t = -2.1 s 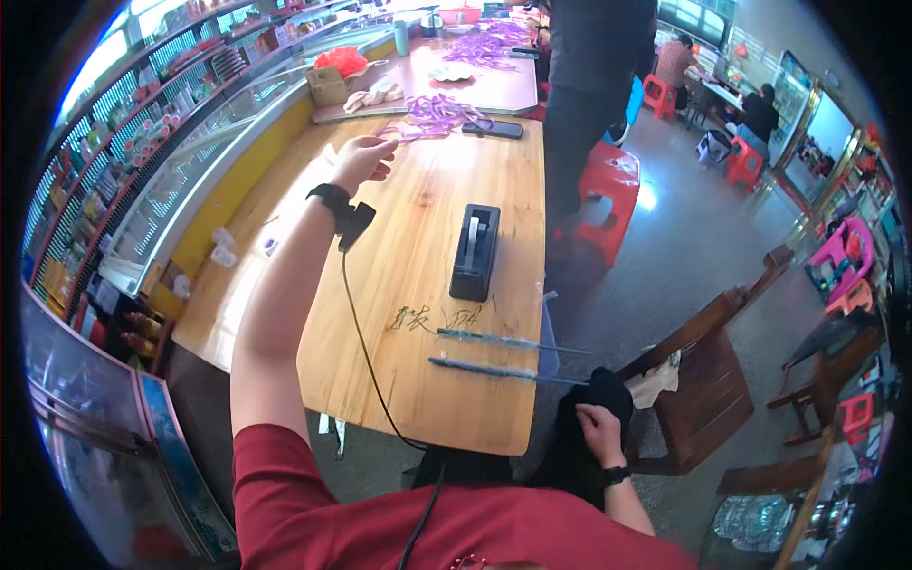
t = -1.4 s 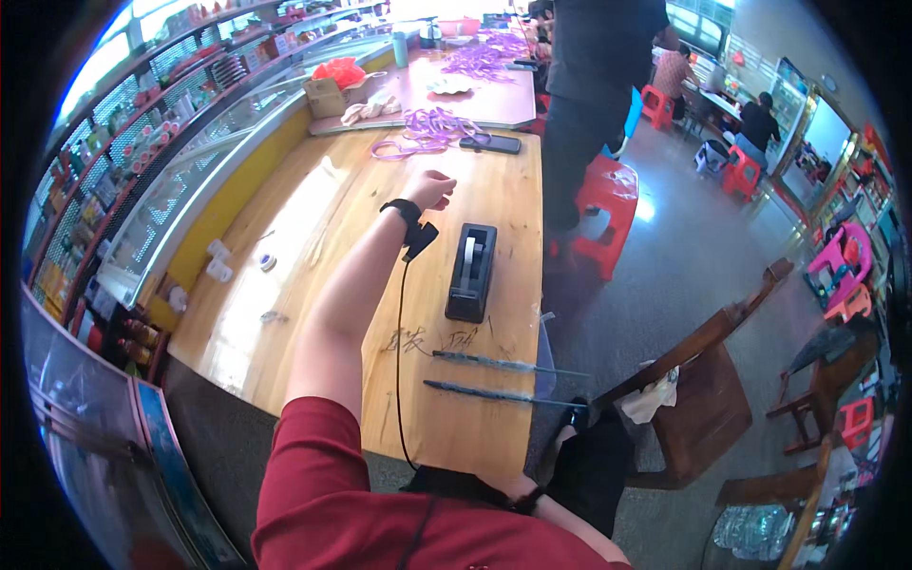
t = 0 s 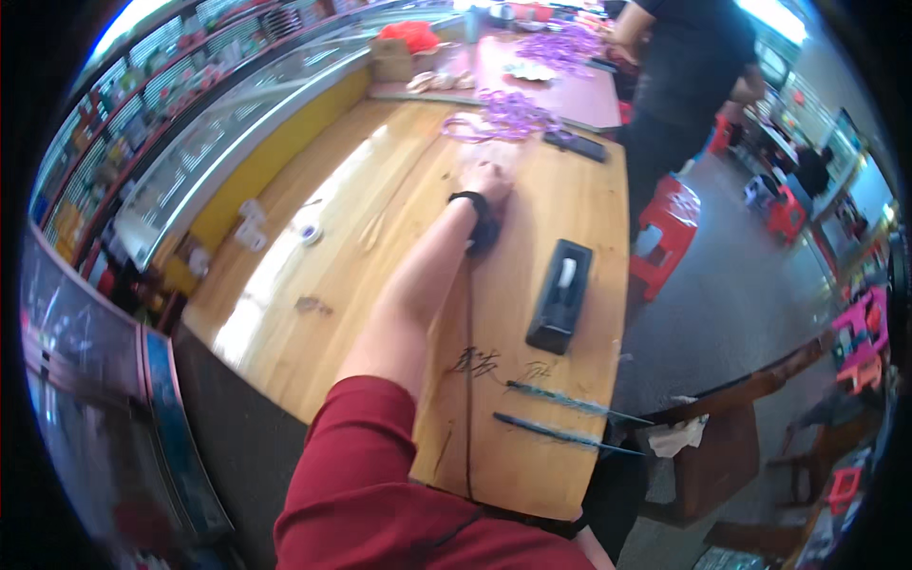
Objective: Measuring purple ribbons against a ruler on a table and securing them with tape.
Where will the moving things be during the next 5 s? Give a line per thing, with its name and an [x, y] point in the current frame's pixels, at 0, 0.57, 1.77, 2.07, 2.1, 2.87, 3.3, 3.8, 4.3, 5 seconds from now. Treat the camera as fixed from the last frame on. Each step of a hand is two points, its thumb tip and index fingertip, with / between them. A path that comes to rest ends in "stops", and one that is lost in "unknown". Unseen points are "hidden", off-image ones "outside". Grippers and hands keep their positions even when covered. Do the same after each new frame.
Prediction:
purple ribbon loop: [467, 128] [467, 128] [489, 178] [507, 170] [516, 172] [473, 200] stops
left hand: [507, 183]/[498, 178] [503, 181]/[497, 176] [474, 237]/[472, 229] [490, 197]/[485, 166] [493, 199]/[489, 171] [447, 229]/[449, 203] unknown
right hand: [514, 488]/[500, 477] [515, 486]/[499, 474] [499, 431]/[483, 418] [503, 441]/[489, 426] [507, 443]/[494, 428] unknown

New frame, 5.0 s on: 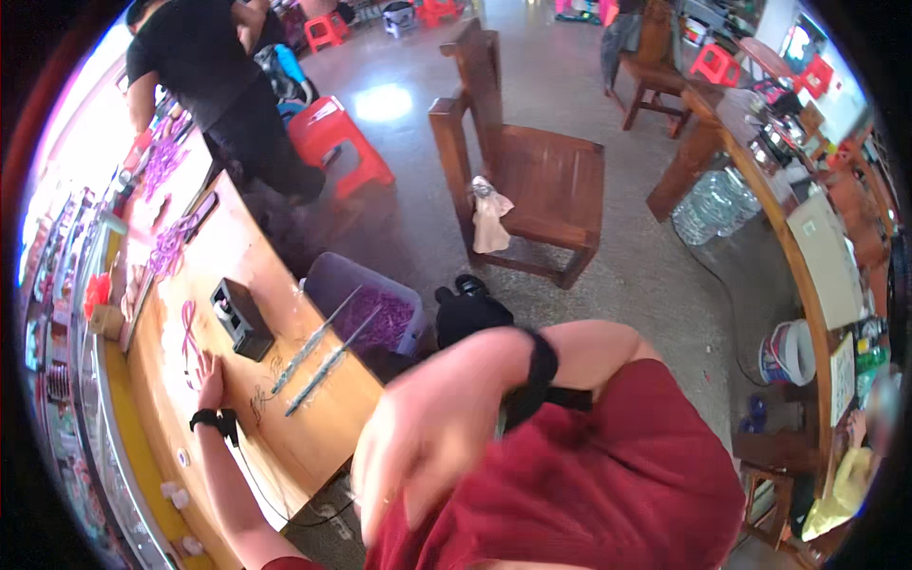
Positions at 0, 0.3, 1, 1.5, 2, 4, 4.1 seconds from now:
purple ribbon loop: [188, 335] [188, 335] [188, 335] [188, 335] [188, 335] [234, 379] [234, 379]
left hand: [216, 371]/[215, 359] [218, 377]/[215, 366] [226, 373]/[213, 369] [227, 354]/[215, 349] [230, 360]/[226, 350] [232, 377]/[227, 378] [229, 384]/[224, 386]
right hand: [416, 522]/[388, 538] [483, 236]/[483, 240] [522, 200]/[524, 201] [463, 279]/[459, 270] [319, 232]/[238, 337] [576, 329]/[527, 354] [575, 326]/[526, 349]

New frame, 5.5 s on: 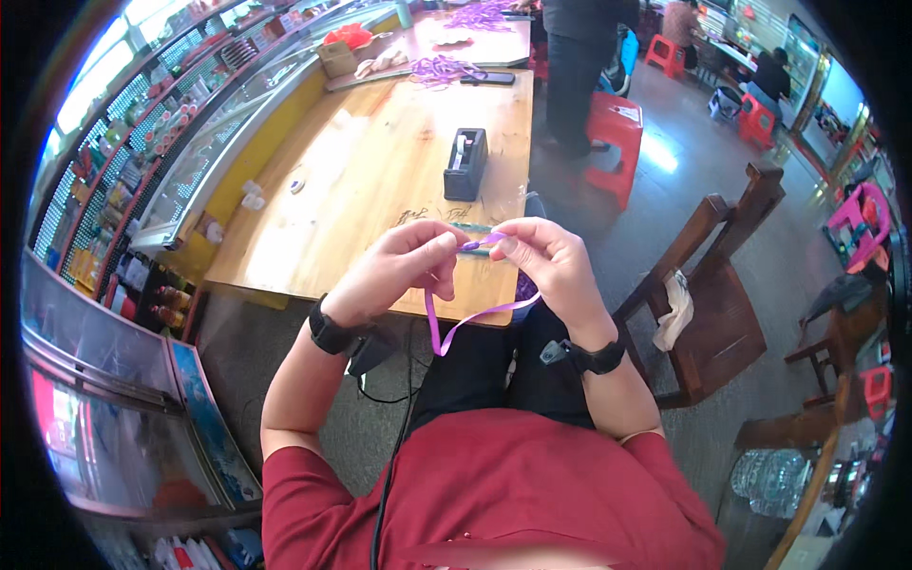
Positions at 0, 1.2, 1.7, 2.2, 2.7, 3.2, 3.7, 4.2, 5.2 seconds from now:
purple ribbon loop: [470, 292] [477, 202] [521, 256] [529, 262] [521, 278] [533, 286] [538, 297] [533, 313] [573, 277]
left hand: [452, 241]/[464, 245] [419, 173]/[405, 129] [515, 242]/[526, 200] [521, 265]/[532, 244] [530, 246]/[540, 273] [534, 254]/[534, 262] [534, 258]/[530, 262] [541, 260]/[539, 279] [569, 344]/[574, 317]
right hand: [504, 243]/[496, 233] [544, 274]/[542, 266] [535, 244]/[547, 207] [551, 228]/[551, 216] [554, 234]/[554, 221] [548, 252]/[548, 241] [543, 254]/[541, 257] [552, 268]/[560, 267] [579, 241]/[576, 232]

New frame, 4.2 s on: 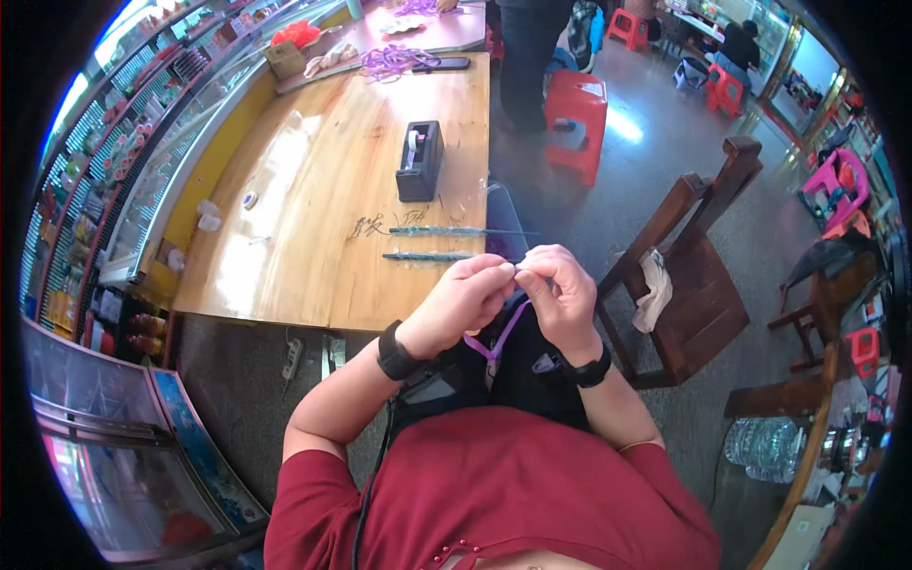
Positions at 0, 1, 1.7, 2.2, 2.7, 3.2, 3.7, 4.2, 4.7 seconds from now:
purple ribbon loop: [502, 325] [543, 272] [507, 271] [501, 287] [500, 308] stops
left hand: [506, 266]/[506, 286] [545, 346]/[548, 315] [503, 251]/[506, 228] [501, 271]/[507, 239] [498, 353]/[507, 343] [491, 335]/[492, 325] [502, 386]/[499, 384] [489, 384]/[491, 386] [495, 355]/[499, 352]
right hand: [519, 272]/[527, 271] [547, 233]/[544, 224] [509, 240]/[503, 229] [492, 304]/[487, 301] [503, 359]/[495, 364] [501, 360]/[494, 361] [503, 346]/[495, 348] [488, 370]/[483, 375] [480, 380]/[478, 388]

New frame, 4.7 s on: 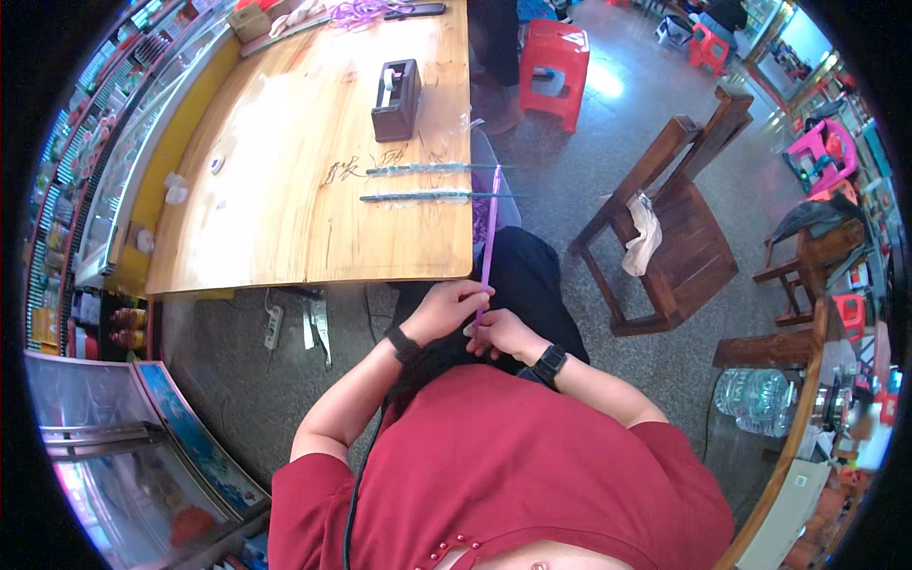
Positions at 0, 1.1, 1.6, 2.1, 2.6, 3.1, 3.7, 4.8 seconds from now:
purple ribbon loop: [489, 249] [493, 194] [494, 197] [489, 240] [485, 256] [484, 249] [486, 251] [492, 248]
left hand: [484, 299]/[488, 296] [466, 264]/[462, 256] [479, 301]/[474, 304] [481, 342]/[474, 339] [475, 344]/[478, 334] [470, 348]/[471, 341] [475, 346]/[476, 340] [478, 310]/[491, 316]
right hand: [469, 328]/[468, 337] [485, 208]/[476, 217] [489, 209]/[479, 210] [487, 217]/[481, 219] [480, 252]/[478, 261] [473, 282]/[467, 290] [477, 320]/[476, 322] [483, 334]/[481, 336]

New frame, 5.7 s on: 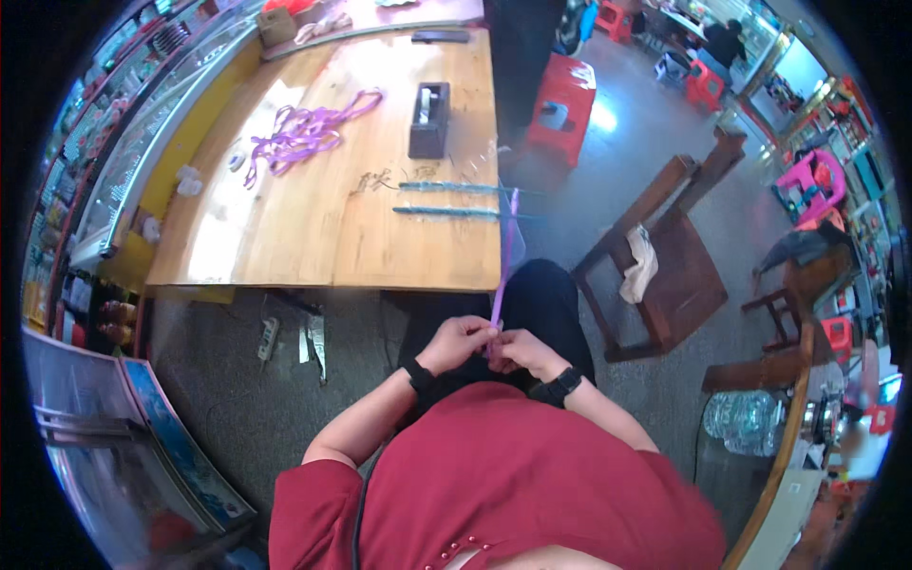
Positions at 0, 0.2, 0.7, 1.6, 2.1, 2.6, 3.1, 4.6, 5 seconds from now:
left hand: [492, 331]/[496, 334] [498, 346]/[501, 349] [489, 352]/[490, 353] [490, 343]/[491, 340] [490, 343]/[484, 346] [496, 348]/[485, 349] [498, 350]/[489, 354] [506, 356]/[499, 362] [504, 357]/[498, 363]
right hand: [488, 350]/[487, 353] [492, 340]/[488, 348] [490, 343]/[489, 349] [486, 354]/[488, 360] [504, 276]/[495, 276] [498, 273]/[497, 270] [511, 226]/[507, 222] [512, 217]/[507, 214] [516, 232]/[507, 227]

